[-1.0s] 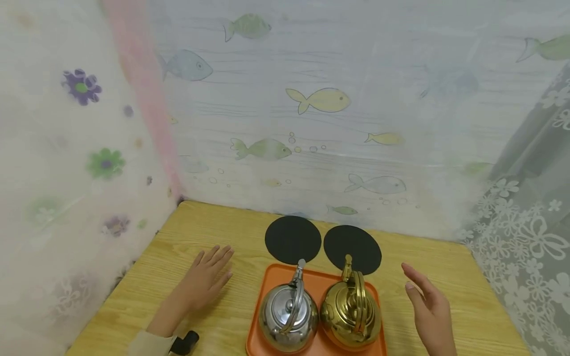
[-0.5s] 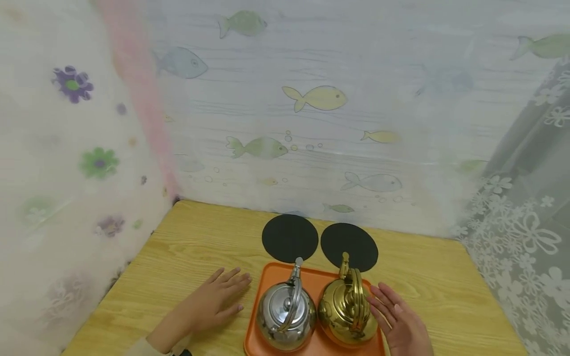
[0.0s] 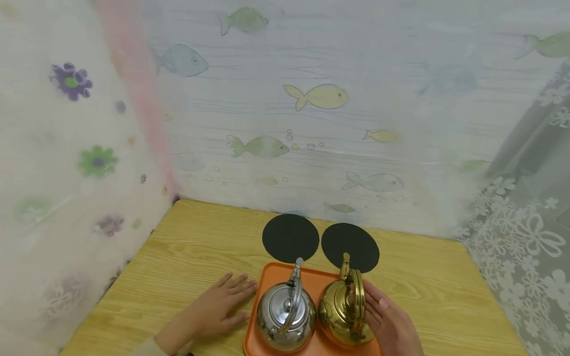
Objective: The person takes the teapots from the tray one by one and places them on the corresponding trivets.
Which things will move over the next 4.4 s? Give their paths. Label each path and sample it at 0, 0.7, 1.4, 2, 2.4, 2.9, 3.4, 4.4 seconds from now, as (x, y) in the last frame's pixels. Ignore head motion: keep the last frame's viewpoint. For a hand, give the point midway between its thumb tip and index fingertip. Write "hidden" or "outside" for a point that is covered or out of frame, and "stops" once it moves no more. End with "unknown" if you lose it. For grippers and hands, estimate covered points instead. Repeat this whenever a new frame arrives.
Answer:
gold teapot: (347, 311) (347, 311) (347, 311) (347, 310) (348, 311) (348, 310) (347, 301) (355, 291)
right hand: (369, 288) (357, 282) (356, 283) (352, 283) (356, 285) (357, 287) (358, 285) (364, 272)

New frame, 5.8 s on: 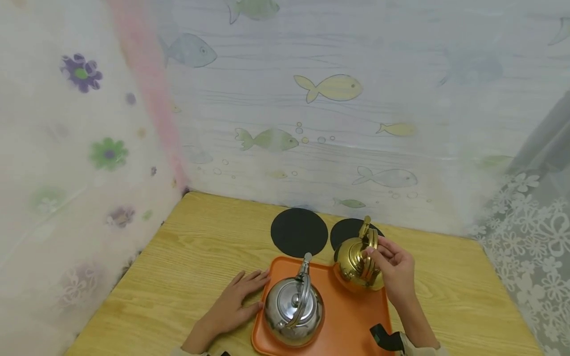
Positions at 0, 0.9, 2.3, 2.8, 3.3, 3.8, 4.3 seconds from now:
gold teapot: (361, 263) (360, 257) (358, 241) stops
right hand: (368, 241) (369, 231) (368, 212) stops

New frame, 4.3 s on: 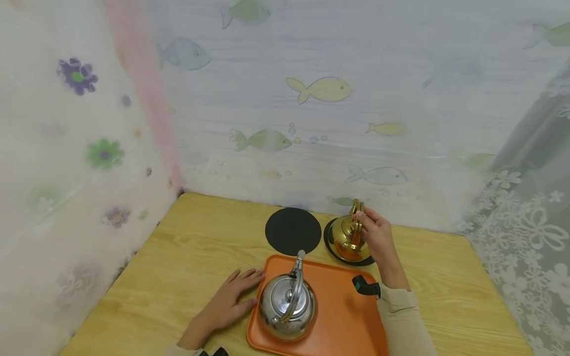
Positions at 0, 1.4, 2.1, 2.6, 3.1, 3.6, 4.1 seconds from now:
right hand: (358, 209) (372, 231) (343, 274) (319, 281) (306, 276) (297, 276) (292, 277)

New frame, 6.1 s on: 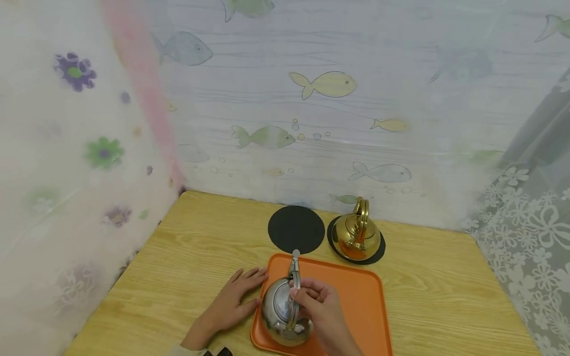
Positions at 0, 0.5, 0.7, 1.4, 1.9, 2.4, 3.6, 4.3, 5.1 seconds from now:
silver teapot: (289, 309) (291, 308) (293, 307) (295, 297) (294, 287) (297, 280) (296, 274) (295, 263) (296, 253)
right hand: (288, 285) (290, 286) (291, 285) (296, 276) (297, 268) (300, 262) (296, 248) (297, 239) (298, 229)

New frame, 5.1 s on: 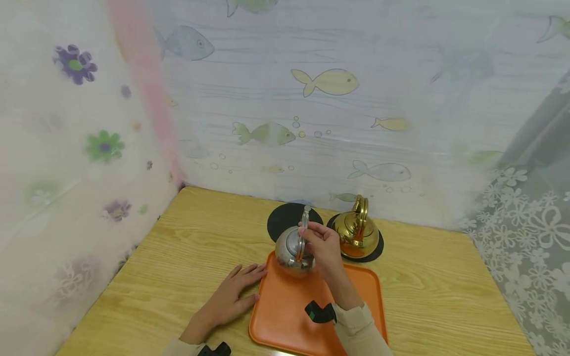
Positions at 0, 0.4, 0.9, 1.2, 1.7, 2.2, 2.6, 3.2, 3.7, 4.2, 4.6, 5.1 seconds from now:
silver teapot: (296, 249) (296, 245) (296, 242) (296, 241) (297, 234) (297, 229) (298, 224) stops
right hand: (298, 226) (298, 222) (297, 218) (297, 216) (299, 209) (300, 203) (299, 199) (296, 197) (294, 197) (294, 196) (295, 195) (301, 200)

